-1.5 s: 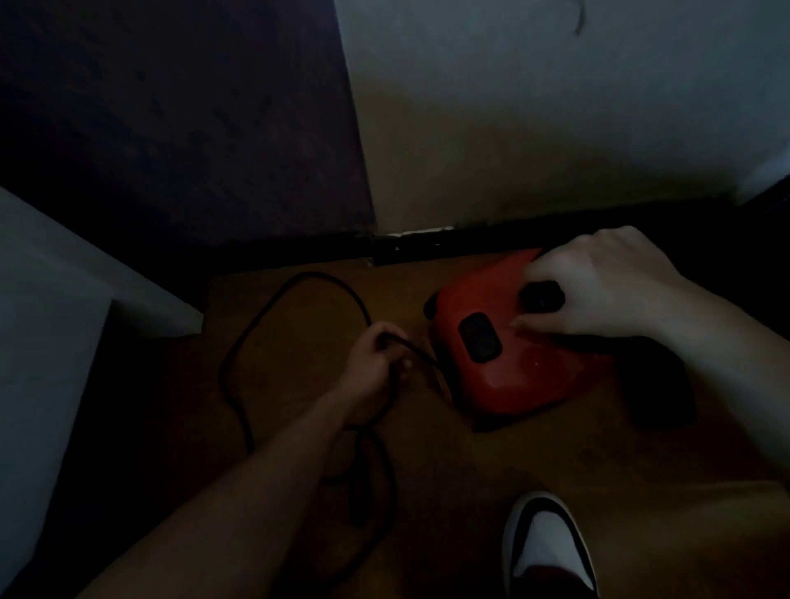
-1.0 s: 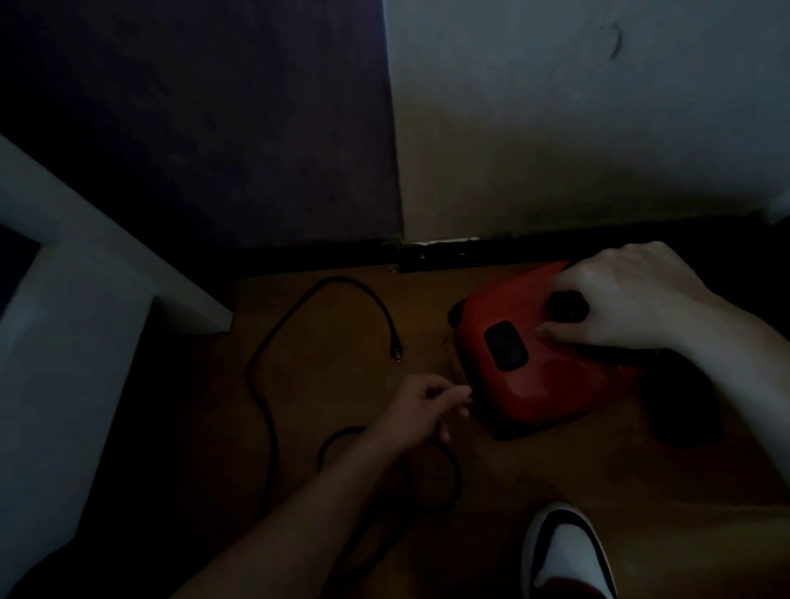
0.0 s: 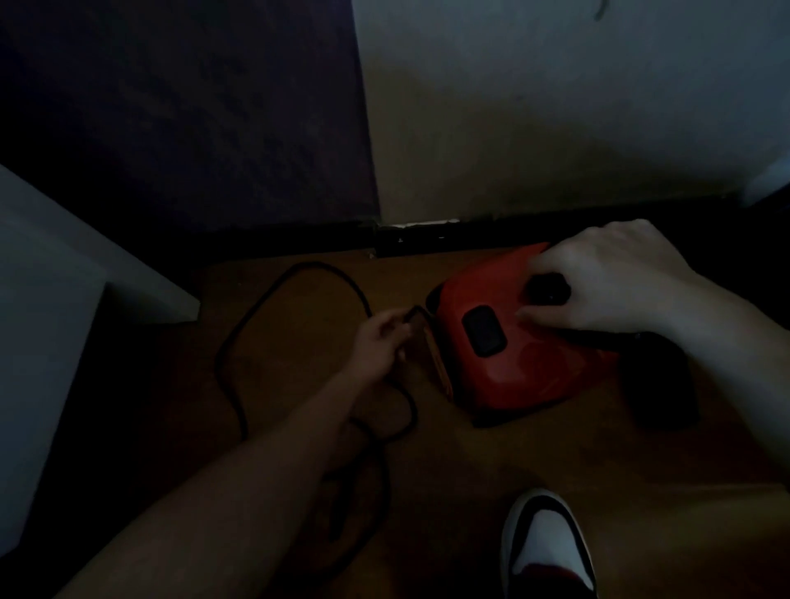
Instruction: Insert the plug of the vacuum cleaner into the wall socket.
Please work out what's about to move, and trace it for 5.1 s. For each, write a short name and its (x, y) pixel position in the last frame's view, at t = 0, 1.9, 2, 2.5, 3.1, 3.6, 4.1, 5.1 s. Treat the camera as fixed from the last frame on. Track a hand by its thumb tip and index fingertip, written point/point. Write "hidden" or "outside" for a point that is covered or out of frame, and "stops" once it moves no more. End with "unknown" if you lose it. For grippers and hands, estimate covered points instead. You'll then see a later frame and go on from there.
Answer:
black power plug with cord: hidden (366, 320) (372, 311) (307, 127) hidden hidden hidden hidden
left hand: (404, 331)/(409, 319) (368, 334)/(374, 310) (378, 319)/(378, 301) (321, 140)/(307, 118) unknown
right hand: (513, 311)/(525, 300) (513, 312)/(540, 289) (512, 315)/(540, 288) (455, 228)/(454, 201) unknown

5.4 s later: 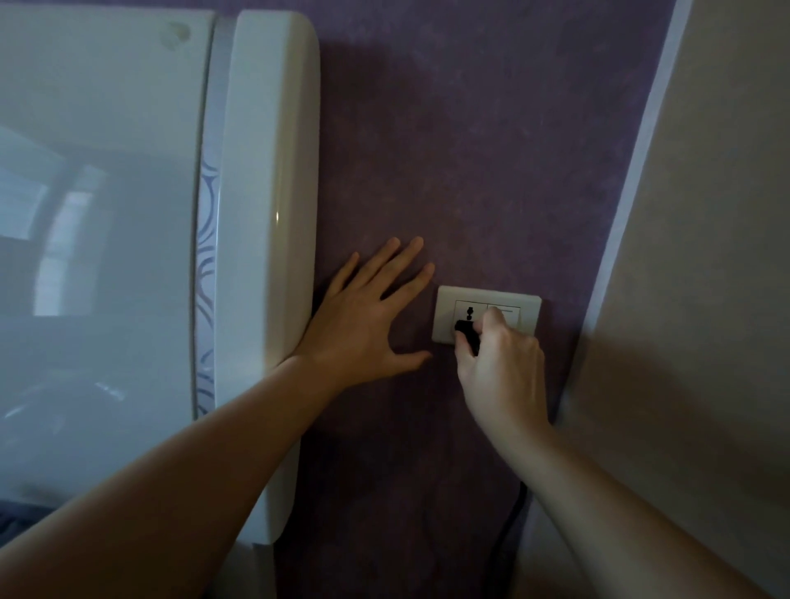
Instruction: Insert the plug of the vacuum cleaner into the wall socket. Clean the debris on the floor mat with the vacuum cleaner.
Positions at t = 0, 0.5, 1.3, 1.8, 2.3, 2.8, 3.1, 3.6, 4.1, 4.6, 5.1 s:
left hand: (427, 355)/(427, 264) (422, 355)/(428, 263) (556, 301)/(543, 251) unknown
right hand: (455, 332)/(472, 330) (460, 334)/(474, 330) (626, 302)/(612, 287) unknown

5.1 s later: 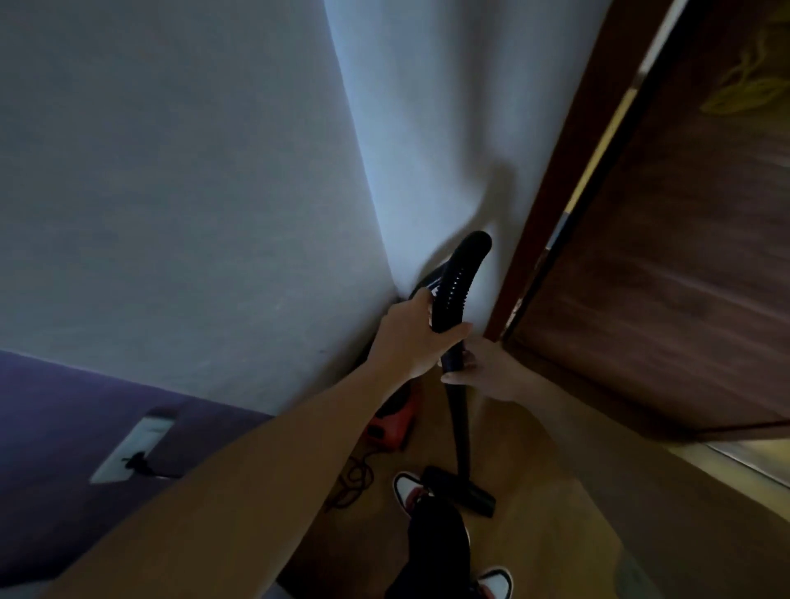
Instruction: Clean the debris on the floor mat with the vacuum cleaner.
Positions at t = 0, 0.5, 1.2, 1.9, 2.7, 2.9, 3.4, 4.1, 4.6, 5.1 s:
black vacuum wand with hose and floor nozzle: (458, 408) (490, 430) (592, 473) (545, 468) (508, 500) (494, 493) (474, 480) (466, 481) stops
left hand: (470, 326)/(441, 311) (516, 385)/(518, 379) (455, 467)/(436, 443) (430, 484)/(401, 483) (383, 479)/(375, 495) (381, 470)/(373, 483) (370, 463)/(371, 453) (360, 462)/(373, 434) (364, 468)/(380, 439) (369, 476)/(384, 443)
right hand: (439, 380)/(435, 350) (488, 424)/(477, 391) (468, 467)/(459, 449) (501, 470)/(537, 485) (441, 502)/(475, 509) (426, 509)/(457, 507) (403, 507)/(433, 503) (387, 501)/(415, 498) stops

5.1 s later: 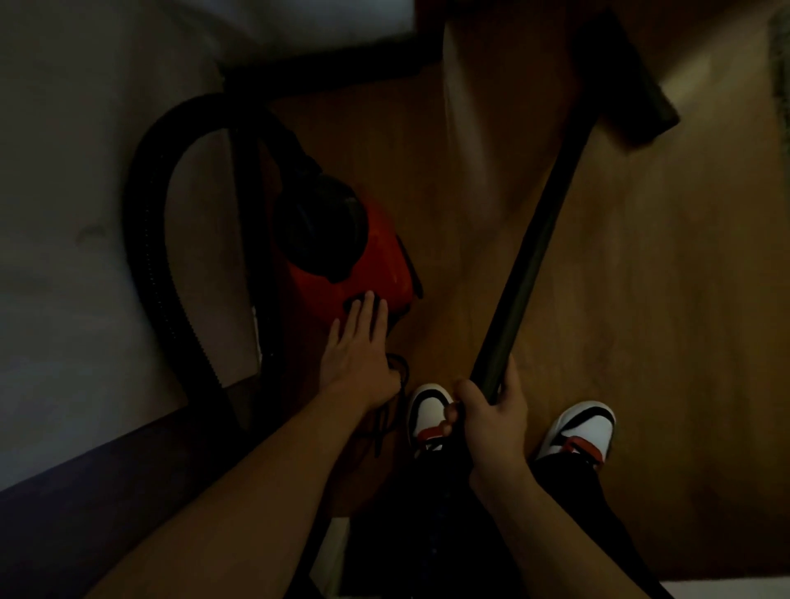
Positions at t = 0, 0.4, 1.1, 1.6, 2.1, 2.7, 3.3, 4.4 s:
black vacuum wand with hose and floor nozzle: (531, 259) (635, 241) outside outside outside outside outside outside
left hand: (396, 366)/(380, 300) (503, 366)/(484, 330) outside outside outside (710, 361)/(672, 369) (749, 312)/(731, 320) outside
right hand: (457, 381)/(498, 336) (527, 374)/(564, 326) outside outside outside (693, 283)/(714, 275) (716, 237)/(726, 240) outside

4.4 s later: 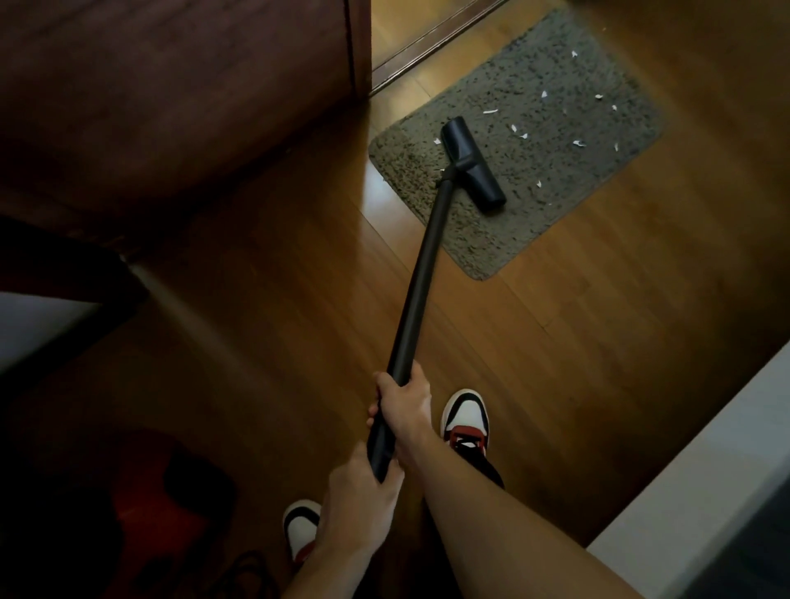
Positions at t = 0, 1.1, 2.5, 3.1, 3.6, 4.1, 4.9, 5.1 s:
black vacuum wand with hose and floor nozzle: (413, 309) (400, 288) (415, 307) (475, 326) (543, 273) (589, 231) (450, 235) (426, 221)
left hand: (395, 452)/(387, 452) (405, 423)/(390, 428) (409, 449)/(390, 440) (459, 462)/(442, 462) (534, 402)/(518, 410) (606, 362)/(607, 366) (437, 361)/(433, 373) (406, 354)/(403, 365)
right hand: (377, 374)/(388, 366) (374, 354)/(382, 342) (379, 379)/(391, 363) (434, 383)/(446, 372) (501, 331)/(507, 324) (553, 297)/(562, 287) (406, 300)/(424, 290) (383, 292)/(398, 287)

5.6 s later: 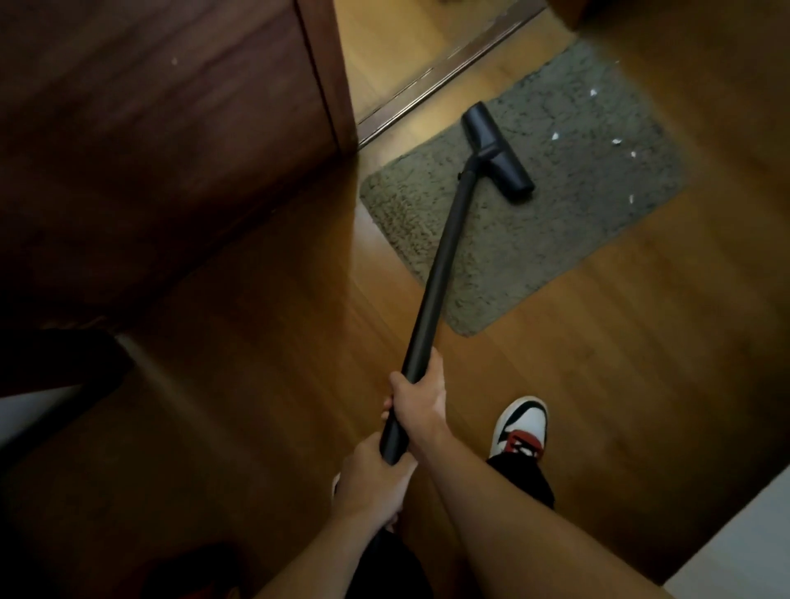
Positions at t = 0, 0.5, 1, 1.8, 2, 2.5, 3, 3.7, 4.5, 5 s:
black vacuum wand with hose and floor nozzle: (433, 303) (510, 236) (540, 237) (455, 318) (475, 297) (560, 220) (611, 162) (567, 205) (527, 264) (603, 225)
left hand: (417, 445)/(413, 456) (492, 362)/(484, 376) (535, 365)/(524, 377) (427, 463)/(417, 476) (458, 434)/(448, 452) (552, 346)/(545, 362) (603, 286)/(599, 298) (550, 325)/(543, 337) (487, 393)/(481, 401) (575, 351)/(566, 363)
right hand: (393, 374)/(423, 343) (469, 302)/(491, 280) (502, 304)/(516, 285) (409, 386)/(436, 356) (433, 362)/(454, 336) (520, 284)/(532, 268) (568, 229)/(575, 221) (521, 262)/(534, 251) (475, 321)/(494, 306) (552, 283)/(565, 271)

